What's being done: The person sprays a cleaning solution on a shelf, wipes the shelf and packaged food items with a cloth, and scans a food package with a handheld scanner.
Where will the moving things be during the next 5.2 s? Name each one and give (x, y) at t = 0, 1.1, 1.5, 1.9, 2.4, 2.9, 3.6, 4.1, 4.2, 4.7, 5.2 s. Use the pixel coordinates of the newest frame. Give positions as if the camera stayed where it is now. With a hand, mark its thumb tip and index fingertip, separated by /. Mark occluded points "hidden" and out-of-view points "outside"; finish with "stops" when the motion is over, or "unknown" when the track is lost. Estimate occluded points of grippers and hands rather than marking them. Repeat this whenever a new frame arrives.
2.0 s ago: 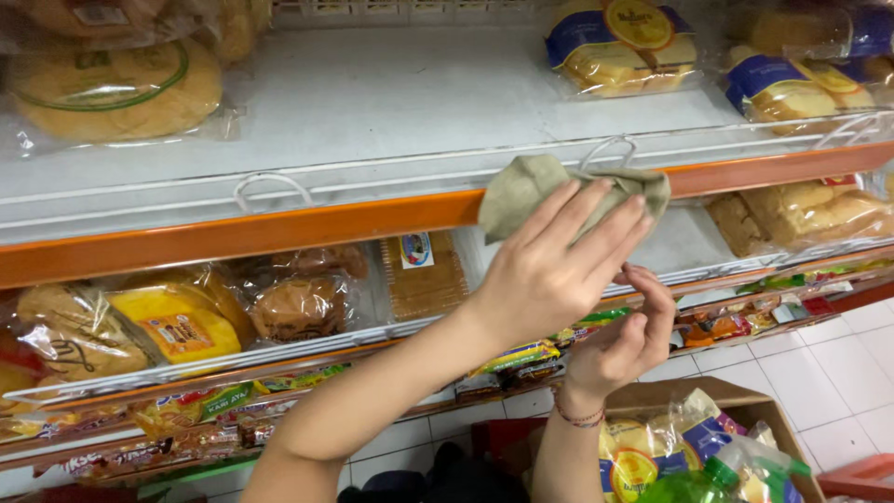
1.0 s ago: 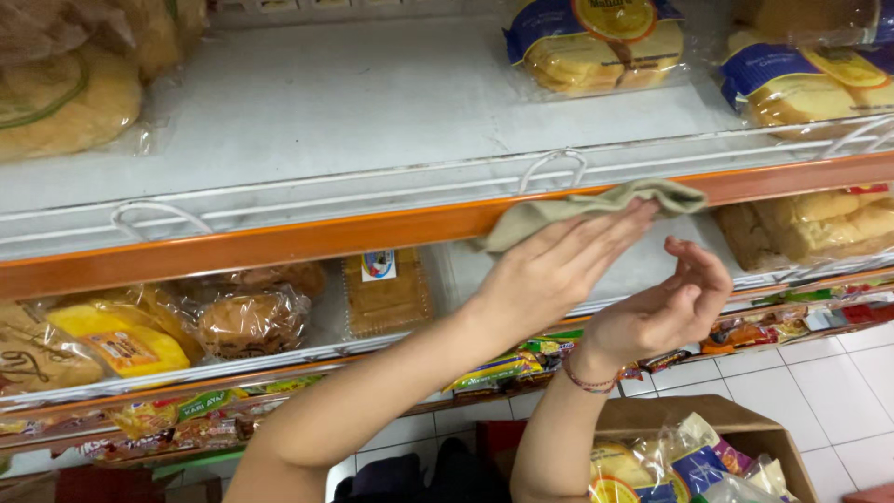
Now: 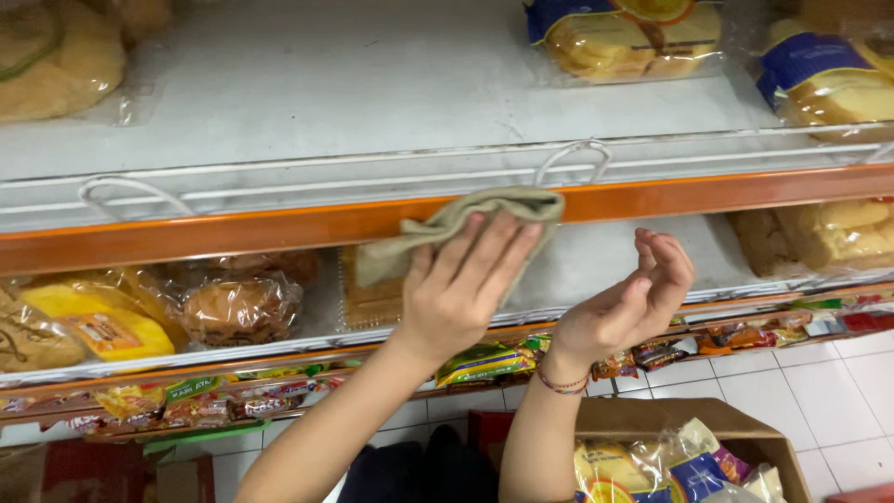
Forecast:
olive green cloth: (464, 231) (583, 400) (614, 449) (664, 452) (724, 474) (733, 485) (763, 467) (772, 431) (772, 423) (820, 281) (815, 201)
cardboard box of packaged bread and supplies: (677, 458) (677, 458) outside (747, 498) (794, 482) (820, 499) outside (868, 475) (878, 475) outside outside
left hand: (505, 263)/(525, 223) (576, 398)/(578, 376) (607, 465)/(628, 436) (658, 470)/(682, 450) (716, 493)/(742, 469) outside/(758, 492) (741, 479)/(785, 477) (758, 444)/(793, 439) (764, 436)/(775, 414) (794, 330)/(853, 302) (824, 236)/outside
right hand: (642, 278)/(653, 245) outside outside outside outside outside outside outside outside outside outside

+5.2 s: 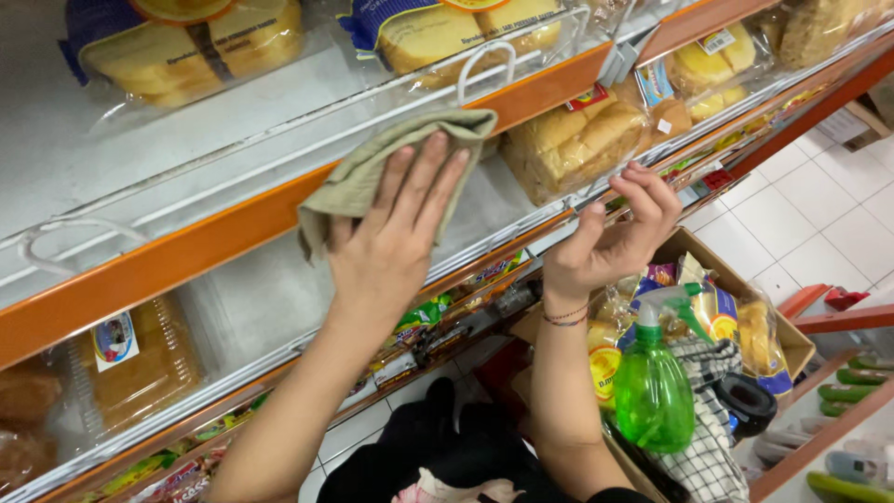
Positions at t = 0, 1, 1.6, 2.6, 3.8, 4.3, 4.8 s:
olive green cloth: (388, 170) (386, 185) (456, 136) outside outside outside outside
left hand: (422, 201)/(453, 154) (415, 204)/(434, 157) (464, 171)/(488, 114) outside outside outside outside
right hand: (597, 202)/(613, 183) (631, 176)/(636, 153) (562, 176)/(579, 139) (231, 326)/(225, 255) outside outside outside

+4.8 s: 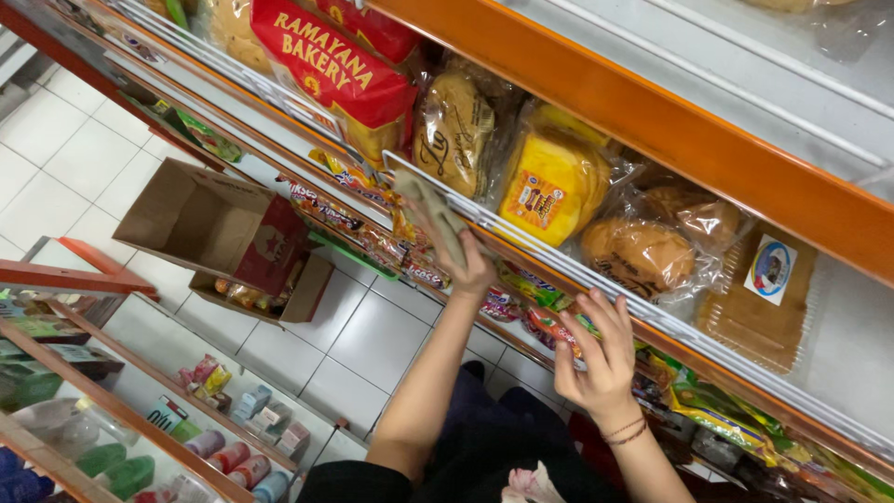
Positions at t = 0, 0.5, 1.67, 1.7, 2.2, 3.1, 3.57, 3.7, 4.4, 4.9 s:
olive green cloth: (433, 221) (403, 185) (684, 344) (671, 335) (873, 422) outside outside outside outside outside
left hand: (467, 231)/(438, 209) (440, 203)/(406, 172) (646, 356)/(678, 354) (640, 350)/(673, 349) (807, 427)/(871, 430) outside outside outside outside outside
right hand: (568, 337)/(567, 314) (559, 331)/(560, 301) (714, 410)/(726, 402) (721, 414)/(734, 406) (864, 502)/(888, 494) outside outside outside outside outside

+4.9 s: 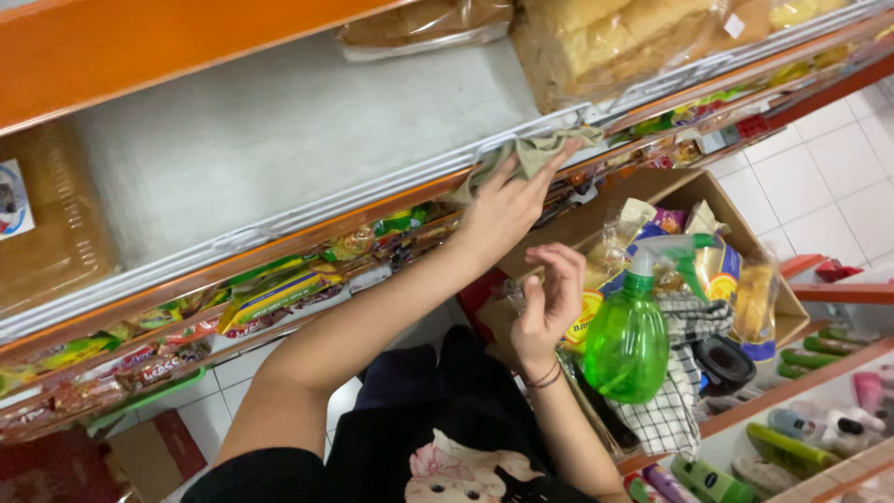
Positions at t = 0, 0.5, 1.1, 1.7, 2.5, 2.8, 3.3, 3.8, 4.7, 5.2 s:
olive green cloth: (528, 156) (699, 258) (810, 444) (779, 408) (752, 391) (764, 409) (793, 452) outside hidden hidden
black and white checkered cloth: (670, 391) (670, 391) (646, 325) (636, 354) (600, 296) (627, 308) (658, 297) (573, 327) hidden outside
left hand: (523, 192)/(556, 147) (638, 281)/(693, 245) (673, 434)/(723, 379) (689, 413)/(719, 390) (649, 250)/(685, 258) (689, 261)/(735, 282) (741, 284)/(727, 210) outside/(635, 319) unknown
right hand: (531, 275)/(538, 253) (622, 337)/(673, 310) (801, 439)/(839, 436) (759, 402)/(794, 396) (724, 363)/(757, 337) (735, 388)/(717, 342) (734, 390)/(750, 339) (644, 425)/(650, 320) unknown

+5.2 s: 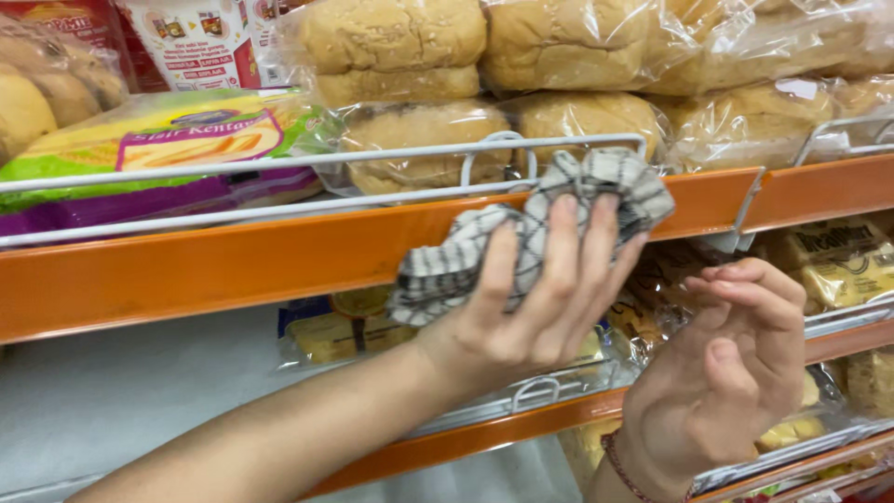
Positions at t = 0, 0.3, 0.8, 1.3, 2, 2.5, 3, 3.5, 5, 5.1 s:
black and white checkered cloth: (531, 235) (651, 225) (577, 229) (228, 263) outside outside hidden outside hidden hidden
left hand: (585, 276)/(611, 220) (713, 261)/(736, 202) (628, 290)/(665, 234) (314, 313)/(344, 261) outside outside outside outside unknown
right hand: (718, 346)/(720, 288) (751, 345)/(747, 293) (731, 343)/(726, 295) (430, 352)/(442, 305) outside outside outside outside outside outside

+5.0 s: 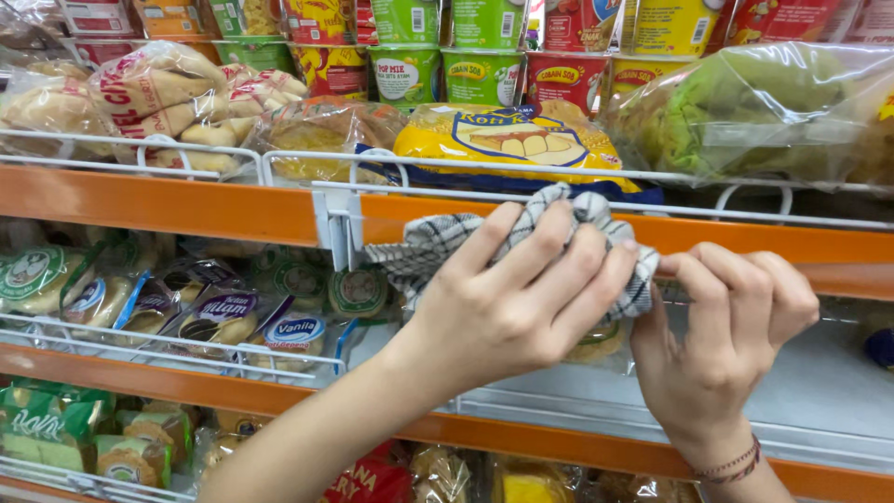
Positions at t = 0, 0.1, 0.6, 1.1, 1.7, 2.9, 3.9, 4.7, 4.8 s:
black and white checkered cloth: (517, 251) (488, 251) (368, 260) (558, 240) (683, 253) outside outside outside outside
left hand: (582, 276)/(609, 239) (550, 274)/(570, 239) (403, 239)/(361, 193) (574, 259)/(614, 199) (725, 255)/(743, 217) outside outside outside outside
right hand: (645, 282)/(665, 267) (639, 277)/(666, 271) (629, 279)/(659, 273) (650, 297)/(670, 261) (777, 317)/(831, 296) outside outside outside outside

